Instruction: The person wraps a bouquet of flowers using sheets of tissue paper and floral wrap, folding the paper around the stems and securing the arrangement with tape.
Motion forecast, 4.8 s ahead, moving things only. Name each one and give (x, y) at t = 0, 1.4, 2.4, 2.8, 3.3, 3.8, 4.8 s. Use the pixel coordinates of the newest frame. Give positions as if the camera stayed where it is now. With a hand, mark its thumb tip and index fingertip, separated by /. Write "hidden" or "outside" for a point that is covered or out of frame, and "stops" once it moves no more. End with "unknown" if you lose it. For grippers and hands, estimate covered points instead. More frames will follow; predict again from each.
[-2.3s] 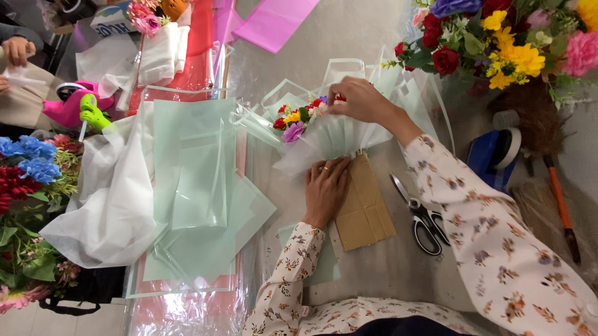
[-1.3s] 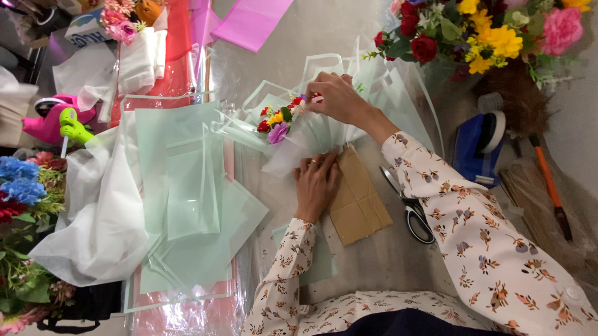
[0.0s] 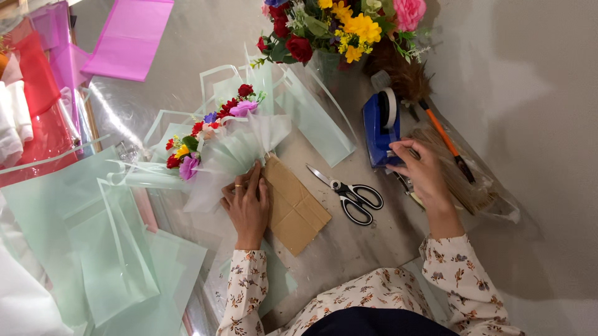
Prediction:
strip of clear tape: hidden hidden (390, 171) (390, 172) (324, 185) (259, 154) hidden
right hand: (396, 145)/(393, 146) (421, 170)/(399, 166) (399, 165)/(397, 168) (394, 164)/(402, 163) (330, 186)/(324, 179) (260, 157)/(256, 141) (260, 158)/(254, 137)

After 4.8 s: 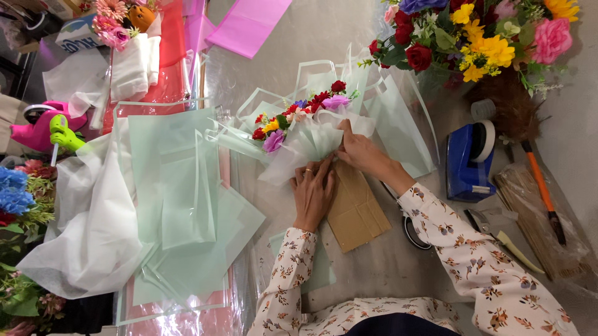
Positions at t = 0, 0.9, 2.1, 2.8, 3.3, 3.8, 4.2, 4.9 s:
strip of clear tape: hidden hidden hidden hidden hidden (483, 189) (473, 202) (341, 158)
left hand: (331, 173)/(333, 156) (332, 155)/(327, 155) (329, 161)/(326, 149) (324, 163)/(322, 147) (328, 161)/(330, 146) (328, 160)/(330, 146) (327, 160)/(329, 145) (322, 166)/(323, 147)
right hand: (338, 153)/(338, 132) (346, 150)/(349, 142) (302, 107)/(307, 107) (504, 172)/(504, 168) (487, 182)/(483, 179) (491, 194)/(482, 202) (481, 200)/(489, 203) (348, 162)/(338, 152)

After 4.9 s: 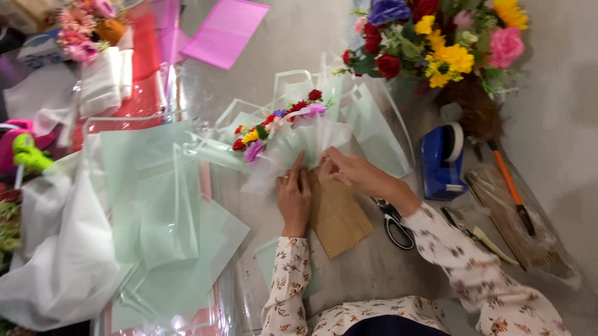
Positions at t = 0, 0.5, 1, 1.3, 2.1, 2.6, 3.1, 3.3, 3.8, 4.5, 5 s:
strip of clear tape: (320, 164) (303, 158) hidden hidden hidden hidden hidden hidden hidden hidden hidden
left hand: (303, 173)/(303, 155) (302, 175)/(301, 155) (300, 177)/(298, 157) (295, 181)/(282, 158) (295, 186)/(286, 168) (299, 185)/(294, 168) (301, 184)/(304, 171) (301, 185)/(306, 168) (303, 184)/(306, 168) (312, 182)/(311, 168) (314, 182)/(311, 168)
right hand: (328, 168)/(318, 159) (312, 162)/(301, 145) (309, 161)/(309, 154) (307, 162)/(310, 153) (308, 163)/(310, 156) (308, 161)/(311, 153) (319, 165)/(323, 162) (314, 169)/(313, 162) (312, 166)/(310, 158) (280, 138)/(289, 131) (277, 129)/(284, 123)

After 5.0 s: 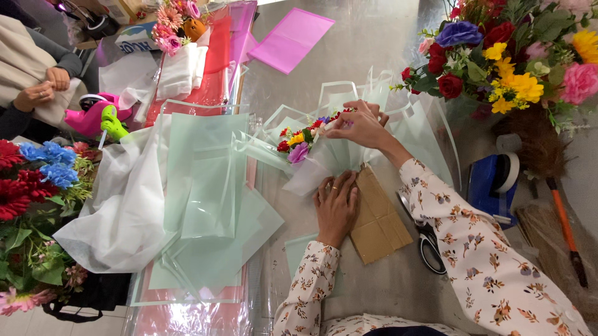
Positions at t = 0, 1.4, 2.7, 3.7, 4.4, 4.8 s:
small bouquet in mint and white wrap with cardboard base: (340, 154) (342, 153) (345, 152) (346, 150) (354, 163) (347, 167)
left hand: (355, 189)/(354, 175) (355, 191)/(357, 169) (349, 173)/(353, 162) (349, 172)/(354, 159) (331, 122)/(334, 110) (340, 215)/(344, 207)
right hand: (327, 133)/(335, 130) (358, 135)/(351, 136) (335, 150)/(339, 143) (333, 87)/(341, 97) (373, 243)/(387, 213) (392, 216)/(397, 195)

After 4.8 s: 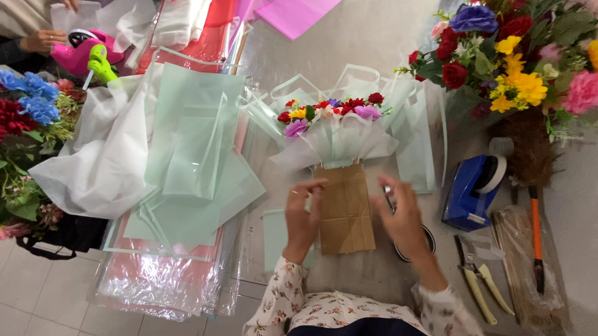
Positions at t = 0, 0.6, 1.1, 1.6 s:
left hand: (320, 188)/(325, 181) (350, 171)/(351, 162) (349, 167)/(350, 157) (274, 223)/(264, 214)
right hand: (371, 197)/(380, 177) (359, 129)/(350, 119) (339, 101)/(344, 88) (400, 259)/(393, 254)

